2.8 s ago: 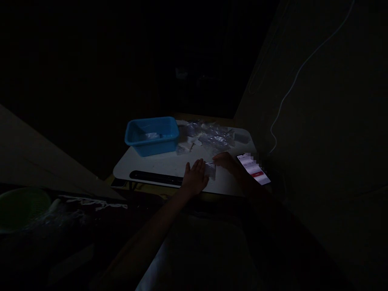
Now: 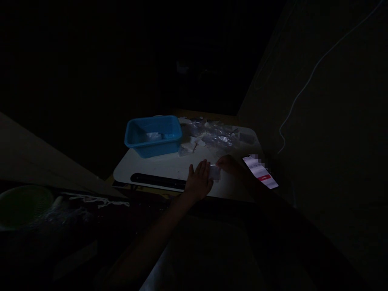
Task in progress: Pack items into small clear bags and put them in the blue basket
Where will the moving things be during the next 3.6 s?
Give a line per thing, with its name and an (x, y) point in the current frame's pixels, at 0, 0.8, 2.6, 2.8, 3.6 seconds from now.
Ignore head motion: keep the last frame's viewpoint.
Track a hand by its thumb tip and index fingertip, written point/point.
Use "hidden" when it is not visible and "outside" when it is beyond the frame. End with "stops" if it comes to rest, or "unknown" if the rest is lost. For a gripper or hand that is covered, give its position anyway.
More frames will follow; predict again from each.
small folded clear bag: (214, 172) (205, 171) (156, 120) (146, 121) (150, 139)
left hand: (212, 178)/(210, 163) (205, 164)/(201, 169) (153, 123)/(152, 128) (142, 121)/(141, 124) (132, 126)/(136, 124)
right hand: (218, 164)/(215, 167) (212, 160)/(212, 162) (169, 119)/(171, 120) (162, 122)/(163, 122) (161, 142)/(162, 138)

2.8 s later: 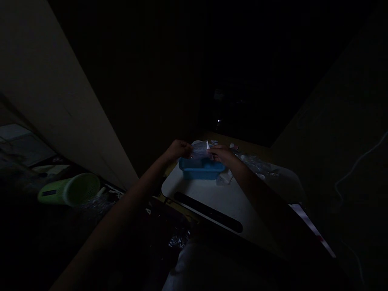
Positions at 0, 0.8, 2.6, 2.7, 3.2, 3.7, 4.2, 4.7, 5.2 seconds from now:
small folded clear bag: (199, 151) (194, 162) hidden hidden (196, 160) stops
larger clear plastic bag: hidden hidden hidden hidden (254, 179) (251, 184) (250, 187) (254, 192) (250, 194)
left hand: (194, 149)/(192, 150) (180, 148)/(183, 146) unknown
right hand: (207, 151)/(208, 151) (199, 165)/(201, 162) (205, 155)/(203, 155) (212, 150)/(208, 149) (269, 184)/(262, 177) (255, 195)/(254, 192) (256, 197)/(252, 196) (269, 199)/(266, 191) (260, 198)/(260, 192)

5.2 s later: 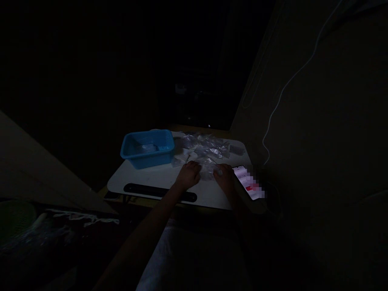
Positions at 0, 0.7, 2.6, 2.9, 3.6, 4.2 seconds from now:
left hand: (199, 175)/(201, 168) (203, 177)/(200, 160) (202, 180)/(202, 176) (201, 181)/(203, 173) (199, 174)/(197, 165) (199, 174)/(196, 166)
right hand: (216, 170)/(216, 166) (221, 169)/(220, 161) (222, 169)/(224, 162) unknown

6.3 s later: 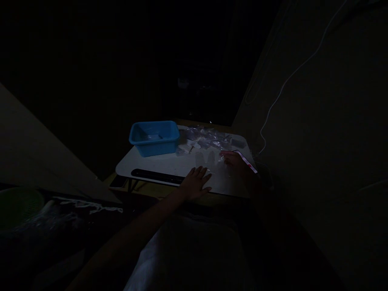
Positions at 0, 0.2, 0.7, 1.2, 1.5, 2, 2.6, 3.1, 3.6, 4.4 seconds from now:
larger clear plastic bag: (210, 163) (212, 163) (208, 171) (210, 170) (208, 171) (207, 171) stops
left hand: (211, 189)/(211, 175) (211, 189)/(210, 173) (195, 176)/(195, 166) (207, 187)/(210, 178) (199, 182)/(197, 172) (191, 170)/(195, 165) (190, 170)/(190, 161) (184, 164)/(183, 155) (188, 167)/(186, 159) (192, 168)/(190, 152)

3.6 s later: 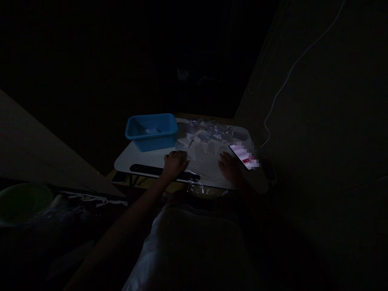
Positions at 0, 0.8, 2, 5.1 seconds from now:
left hand: (188, 161)/(186, 153) (192, 163)/(189, 146) (192, 167)/(198, 161) (200, 160)/(201, 156)
right hand: (220, 161)/(219, 155) (219, 161)/(218, 155) (219, 161)/(218, 154) (237, 162)/(233, 158)

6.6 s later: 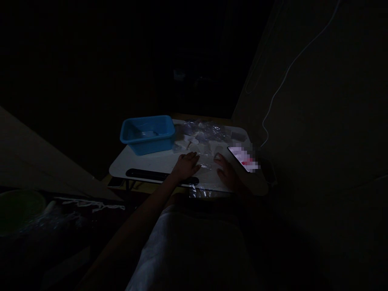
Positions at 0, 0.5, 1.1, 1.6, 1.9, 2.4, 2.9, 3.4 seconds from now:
left hand: (200, 166)/(200, 157) (201, 171)/(205, 167) (203, 173)/(206, 166) (203, 173)/(206, 165) (203, 171)/(205, 163) (187, 175)/(199, 167) (196, 187)/(203, 172) (199, 178)/(205, 170)
right hand: (218, 170)/(217, 154) (216, 171)/(211, 161) (214, 171)/(209, 164) (215, 171)/(209, 164) (217, 170)/(210, 162) (230, 176)/(224, 165) (223, 170)/(220, 160) (215, 170)/(211, 159)

